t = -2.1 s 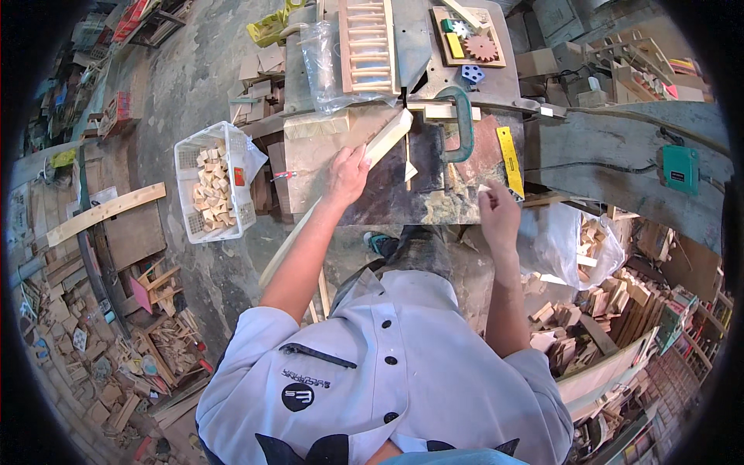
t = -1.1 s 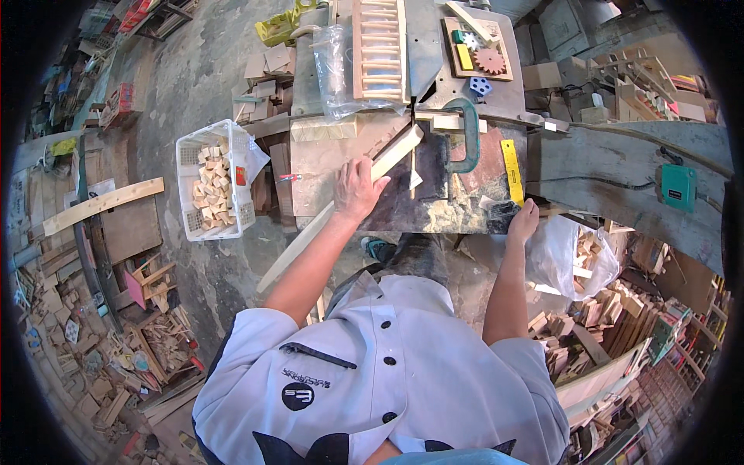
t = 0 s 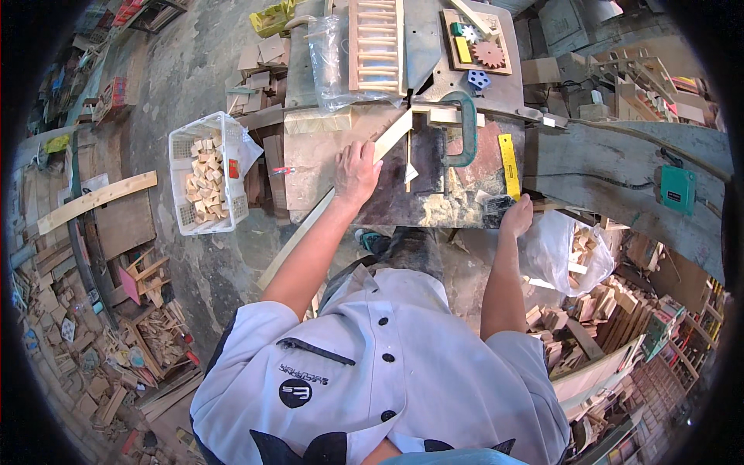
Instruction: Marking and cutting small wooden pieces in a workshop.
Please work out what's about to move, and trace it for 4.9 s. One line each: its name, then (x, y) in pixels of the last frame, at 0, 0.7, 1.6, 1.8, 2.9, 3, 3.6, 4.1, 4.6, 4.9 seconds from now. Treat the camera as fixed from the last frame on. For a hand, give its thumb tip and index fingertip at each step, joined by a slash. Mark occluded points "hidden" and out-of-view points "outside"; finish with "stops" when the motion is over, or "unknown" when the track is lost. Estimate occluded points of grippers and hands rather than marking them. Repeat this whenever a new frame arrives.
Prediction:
left hand: (379, 165)/(372, 148) (380, 164)/(375, 155) (378, 169)/(377, 150) (376, 167)/(375, 146) (383, 162)/(387, 141) (383, 162)/(386, 141) (376, 167)/(380, 152) (374, 164)/(380, 149) (373, 160)/(379, 145) (373, 158)/(379, 143)
right hand: (527, 194)/(521, 199) (527, 195)/(521, 199) (527, 196)/(523, 199) (527, 197)/(523, 199) (444, 130)/(426, 120) (445, 131)/(426, 121) (450, 127)/(431, 120) (448, 126)/(427, 118) (449, 122)/(427, 113) (449, 121)/(426, 112)

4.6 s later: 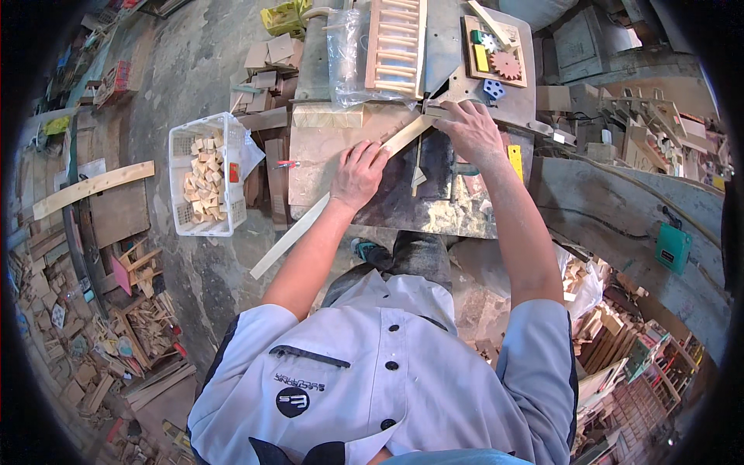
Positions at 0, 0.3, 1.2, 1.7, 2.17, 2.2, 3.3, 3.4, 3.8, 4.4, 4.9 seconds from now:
long pale wooden strip: (338, 189) (337, 189) (337, 189) (338, 193) (332, 203) (330, 205) (342, 191) (343, 191) (342, 185) (341, 181) (340, 178)
small wooden triangle: hidden hidden (430, 119) (428, 188) stops
left hand: (379, 166)/(387, 151) (380, 163)/(386, 148) (379, 165)/(386, 147) (382, 179)/(375, 155) (377, 181)/(372, 162) (377, 182)/(372, 162) (390, 164)/(387, 144) (390, 164)/(387, 144) (390, 158)/(388, 138) (390, 153)/(388, 135) (390, 150)/(387, 132)
right hand: (458, 132)/(437, 122) (458, 131)/(436, 120) (451, 128)/(437, 115) (435, 171)/(425, 150) (426, 145)/(422, 130) (425, 147)/(422, 132) (450, 137)/(436, 125) (451, 137)/(436, 125) (455, 132)/(436, 119) (453, 127)/(437, 117) (451, 125)/(437, 115)

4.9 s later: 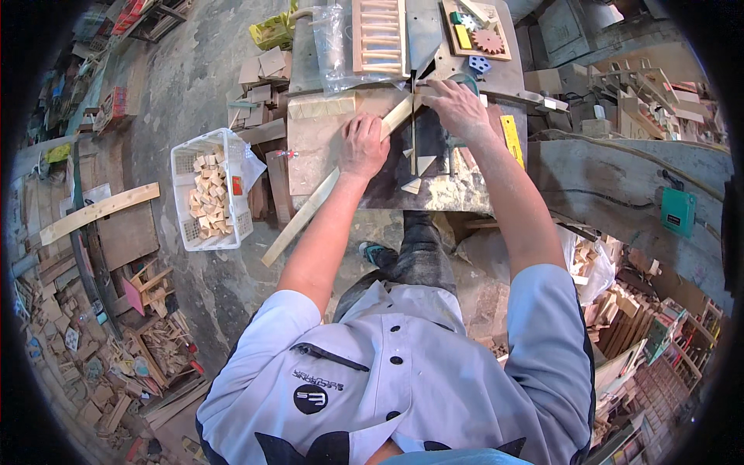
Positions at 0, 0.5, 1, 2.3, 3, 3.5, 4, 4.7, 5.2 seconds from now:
long pale wooden strip: (339, 172) (338, 183) (350, 164) (346, 172) (385, 232) (358, 224) (342, 190) (349, 175) (349, 178)
small wooden triangle: (418, 101) (418, 130) hidden hidden hidden hidden hidden hidden hidden
left hand: (386, 139)/(380, 122) (387, 148)/(381, 130) (380, 147)/(372, 127) (370, 162)/(362, 134) (395, 224)/(399, 211) (370, 224)/(360, 204) (357, 192)/(350, 176) (378, 164)/(386, 141) (382, 155)/(394, 135)
right hand: (442, 108)/(427, 100) (434, 131)/(427, 121) (414, 179)/(404, 168) (434, 197)/(430, 189) (456, 172)/(483, 151) (423, 143)/(430, 138) (404, 135)/(417, 133) (410, 129)/(420, 128) (447, 113)/(435, 103)

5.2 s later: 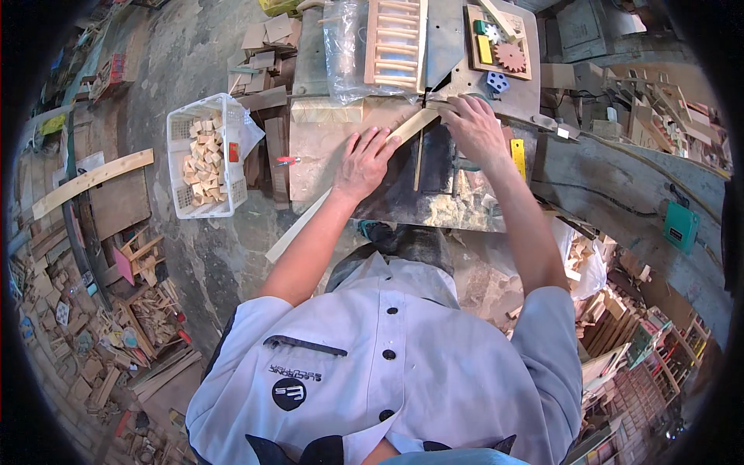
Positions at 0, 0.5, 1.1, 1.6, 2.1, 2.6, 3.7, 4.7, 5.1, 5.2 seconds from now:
long pale wooden strip: (348, 177) (344, 171) (342, 156) (342, 142) (343, 174) (350, 215) (350, 179) (349, 168) (347, 156) (347, 153)
table saw sled with clamped stop: (399, 170) (399, 163) (400, 146) (400, 131) (399, 162) (399, 172) (399, 172) (399, 163) (401, 148) (401, 145)
small wooden triangle: hidden hidden hidden (431, 78) (429, 112) (425, 186) stops
left hand: (382, 155)/(396, 138) (382, 148)/(397, 130) (384, 131)/(397, 113) (384, 117)/(398, 98) (383, 149)/(398, 132) (390, 180)/(396, 161) (378, 168)/(371, 153) (386, 153)/(380, 130) (387, 138)/(382, 115) (387, 135)/(383, 112)
right hand: (452, 123)/(443, 111) (457, 117)/(438, 106) (458, 100)/(439, 90) (455, 85)/(439, 77) (449, 118)/(437, 105) (427, 170)/(415, 149) (437, 147)/(434, 132) (449, 120)/(441, 109) (455, 106)/(441, 94) (455, 102)/(442, 91)

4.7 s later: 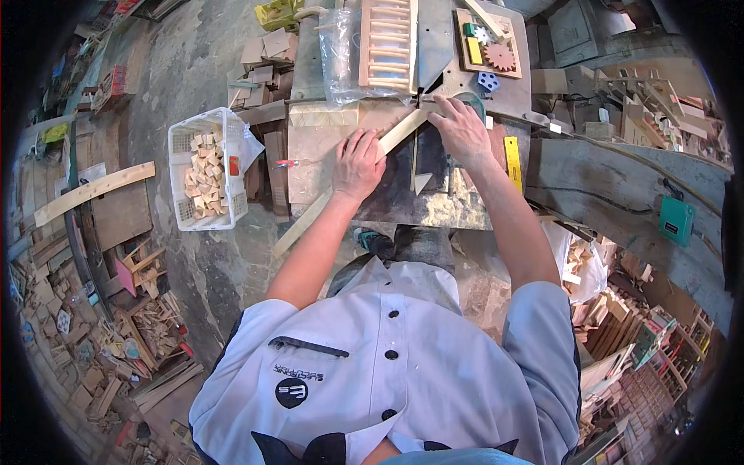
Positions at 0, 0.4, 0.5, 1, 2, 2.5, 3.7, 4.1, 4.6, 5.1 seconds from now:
long pale wooden strip: (346, 177) (344, 165) (344, 162) (344, 151) (376, 226) (383, 251) (355, 186) (353, 189) (350, 190) (350, 174)
table saw sled with clamped stop: (395, 170) (397, 155) (397, 152) (396, 140) (397, 184) (397, 184) (397, 184) (397, 184) (397, 187) (397, 169)
small wooden triangle: hidden hidden hidden (426, 83) (423, 144) (420, 183) stops
left hand: (382, 161)/(376, 139) (383, 146)/(378, 124) (383, 143)/(378, 121) (382, 130)/(377, 108) (407, 208)/(408, 198) (416, 226)/(413, 220) (378, 179)/(371, 169) (379, 177)/(374, 162) (384, 175)/(380, 154) (386, 158)/(382, 135)
right hand: (442, 126)/(435, 116) (448, 112)/(434, 102) (448, 109)/(435, 99) (441, 94)/(435, 89) (427, 173)/(447, 157) (454, 191)/(454, 186) (416, 152)/(417, 148) (445, 142)/(435, 130) (446, 142)/(433, 130) (449, 125)/(433, 114)

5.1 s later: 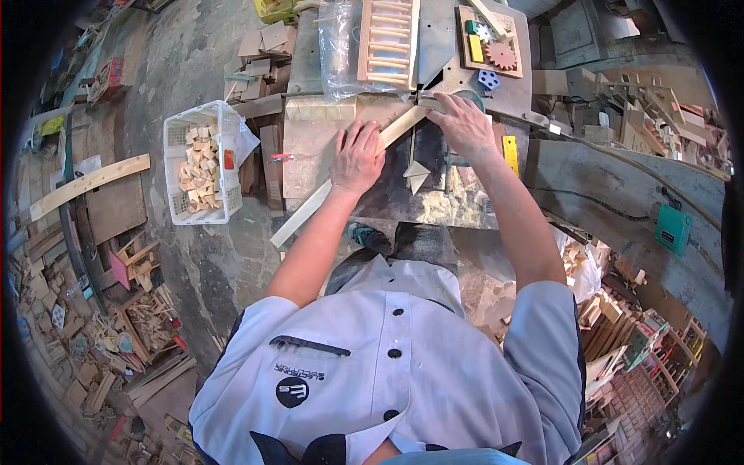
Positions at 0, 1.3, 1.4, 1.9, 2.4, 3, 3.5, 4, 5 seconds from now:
long pale wooden strip: (345, 170) (344, 167) (341, 174) (348, 218) (346, 190) (354, 178) (350, 179) (348, 160) (346, 148)
table saw sled with clamped stop: (393, 166) (393, 158) (392, 166) (391, 179) (391, 179) (391, 179) (391, 178) (393, 159) (391, 144)
small wooden triangle: hidden (426, 108) (422, 123) (422, 150) (421, 181) stops
left hand: (381, 154)/(378, 131) (380, 149)/(376, 126) (380, 154)/(377, 132) (388, 185)/(387, 188) (369, 184)/(361, 171) (377, 170)/(370, 158) (382, 167)/(375, 151) (383, 148)/(377, 130) (382, 133)/(375, 118)
right hand: (446, 123)/(431, 112) (442, 115)/(429, 104) (440, 128)/(430, 118) (424, 176)/(415, 150) (420, 153)/(418, 133) (438, 154)/(433, 137) (444, 140)/(430, 126) (441, 116)/(433, 107) (440, 102)/(432, 93)

